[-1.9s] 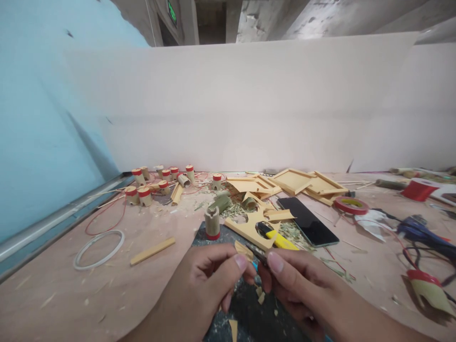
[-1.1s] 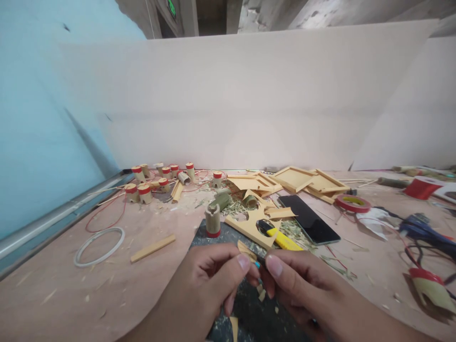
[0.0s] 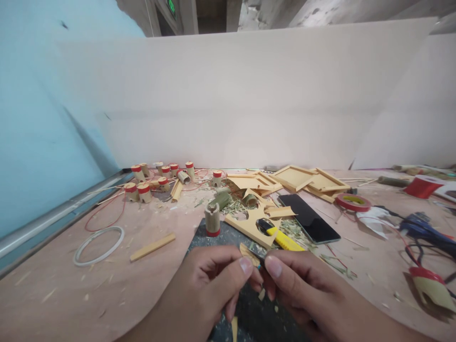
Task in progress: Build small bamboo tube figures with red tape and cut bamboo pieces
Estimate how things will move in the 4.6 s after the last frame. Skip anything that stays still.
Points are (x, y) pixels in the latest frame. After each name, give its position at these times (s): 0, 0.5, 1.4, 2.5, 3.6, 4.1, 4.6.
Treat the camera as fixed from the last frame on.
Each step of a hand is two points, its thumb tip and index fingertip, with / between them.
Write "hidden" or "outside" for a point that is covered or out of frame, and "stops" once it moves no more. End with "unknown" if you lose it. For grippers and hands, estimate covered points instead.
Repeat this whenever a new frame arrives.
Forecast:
pink-handled thread snips: (260, 261) (260, 262) (261, 264) (280, 253) (266, 269) stops
small cut bamboo sliver: (249, 255) (250, 256) (253, 263) (254, 262) (250, 293) (245, 296) (246, 298)
small cut bamboo sliver: hidden hidden hidden hidden (226, 296) (228, 295) (222, 308)
left hand: (252, 257)/(261, 294) (254, 259)/(260, 294) (259, 266)/(262, 303) (265, 265)/(262, 300) (226, 270)/(228, 279) (220, 305)/(234, 293) (225, 295)/(226, 294)
right hand: (259, 255)/(270, 298) (257, 257)/(268, 299) (258, 259)/(264, 304) (251, 267)/(268, 284) (251, 285)/(266, 290) (249, 289)/(263, 294) (250, 287)/(265, 295)

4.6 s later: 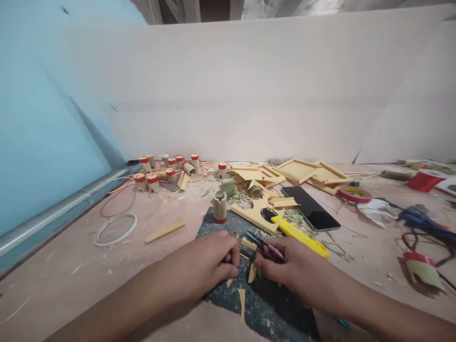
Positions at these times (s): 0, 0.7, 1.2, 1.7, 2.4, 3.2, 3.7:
pink-handled thread snips: (267, 249) (276, 247) (285, 233) (291, 225) (276, 277) (267, 250) (263, 247)
small cut bamboo sliver: (252, 273) (266, 277) (270, 261) (273, 249) (266, 309) stops
small cut bamboo sliver: (230, 281) (245, 288) hidden hidden (242, 315) (245, 310) (245, 310)
left hand: (232, 271)/(233, 271) (249, 287)/(248, 286) (258, 316)/(254, 312) (247, 322)/(259, 317) (240, 300)/(244, 310) (241, 254)/(223, 271) (237, 222)/(221, 237)
right hand: (255, 265)/(269, 271) (267, 271)/(286, 271) (269, 254)/(292, 256) (272, 247)/(295, 247) (276, 300)/(281, 306) (262, 257)/(267, 261) (262, 251)/(249, 245)

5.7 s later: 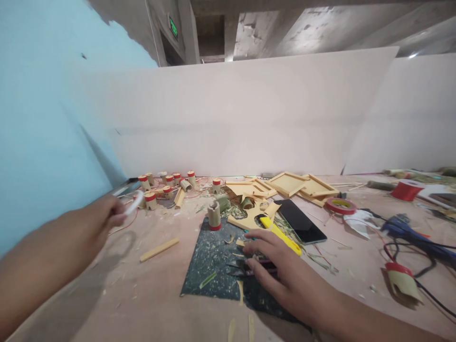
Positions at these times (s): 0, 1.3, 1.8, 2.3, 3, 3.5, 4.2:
thin white tape roll: hidden (237, 212) (258, 255) (255, 247) (261, 273) (276, 292) (275, 291)
right hand: (251, 261)/(243, 256) (255, 225)/(253, 228) (262, 236)/(250, 238) (255, 236)/(247, 234) (249, 245)/(241, 255) (247, 254)/(256, 264) (247, 267)/(257, 270)

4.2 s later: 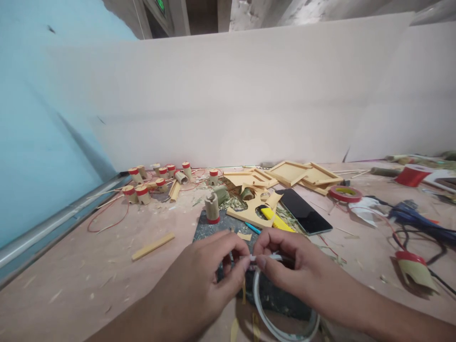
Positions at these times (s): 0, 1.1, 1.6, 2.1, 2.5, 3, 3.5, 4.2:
thin white tape roll: (286, 299) (275, 263) (287, 270) (281, 275) (280, 272) (279, 264) stops
small cut bamboo sliver: (234, 331) (234, 331) (234, 331) (234, 331) (234, 331) hidden hidden (244, 250)
short strip of white tape: hidden hidden hidden (253, 280) (255, 270) (253, 240) (254, 236) (255, 245)
left hand: (246, 260)/(248, 269) (262, 284)/(267, 293) (258, 264)/(244, 263) (253, 258)/(232, 266) (245, 244)/(232, 256) (229, 323)/(238, 323) (233, 294)/(234, 301) (244, 254)/(250, 260)
right hand: (249, 265)/(260, 267) (260, 228)/(260, 232) (265, 232)/(260, 235) (257, 260)/(251, 265) (251, 271)/(263, 273) (248, 247)/(261, 246) (250, 237)/(262, 241) (251, 238)/(260, 252)

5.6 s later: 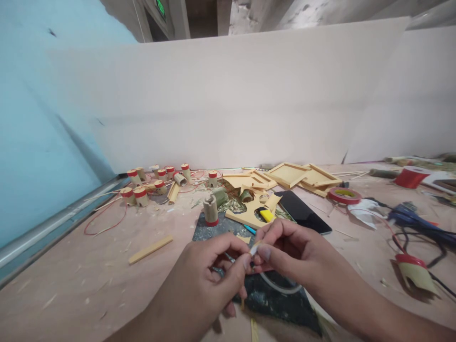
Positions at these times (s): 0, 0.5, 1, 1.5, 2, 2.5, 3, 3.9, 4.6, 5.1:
thin white tape roll: (280, 273) (280, 273) (279, 273) (281, 273) (282, 277) (282, 277) (281, 277) (278, 268) (280, 266) (259, 265)
small cut bamboo sliver: (254, 246) (253, 249) (253, 250) (252, 249) (252, 257) (255, 258) (245, 288) (229, 334) stops
short strip of white tape: (254, 250) (253, 251) (253, 252) (252, 252) (252, 258) (255, 258) (244, 287) (228, 332) stops
left hand: (250, 255)/(250, 269) (251, 256)/(250, 269) (252, 257)/(253, 270) (255, 255)/(248, 272) (260, 261)/(248, 278) (255, 258)/(253, 278) (247, 254)/(249, 272) (227, 306)/(227, 314) (231, 251)/(233, 266) (257, 266)/(256, 259)
right hand: (250, 246)/(265, 257) (248, 251)/(265, 258) (248, 255)/(266, 261) (251, 244)/(261, 255) (242, 263)/(256, 266) (248, 254)/(256, 271) (246, 255)/(254, 264) (256, 231)/(261, 245) (278, 240)/(267, 241) (263, 240)/(259, 244)

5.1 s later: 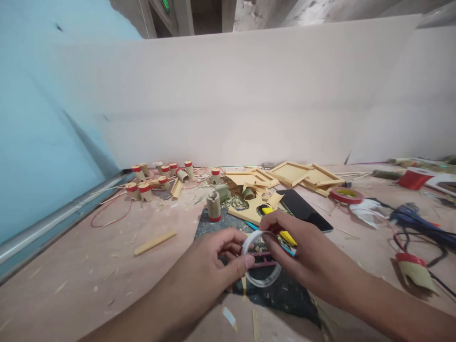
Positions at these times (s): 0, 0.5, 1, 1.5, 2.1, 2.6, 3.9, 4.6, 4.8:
thin white tape roll: (261, 258) (287, 288) (295, 298) (292, 296) (294, 297) (294, 279) (272, 249) stops
left hand: (259, 259)/(258, 253) (251, 247)/(257, 257) (252, 243)/(253, 260) (247, 259)/(250, 270) (250, 264)/(255, 279) (266, 295)/(276, 306) (240, 242)/(237, 254) (246, 332)/(255, 329) (247, 320)/(250, 317)
right hand: (265, 235)/(261, 239) (250, 240)/(260, 256) (246, 258)/(261, 262) (249, 270)/(258, 267) (254, 259)/(261, 267) (262, 226)/(259, 233) (259, 241)/(265, 254) (255, 234)/(262, 246) (257, 229)/(263, 240)

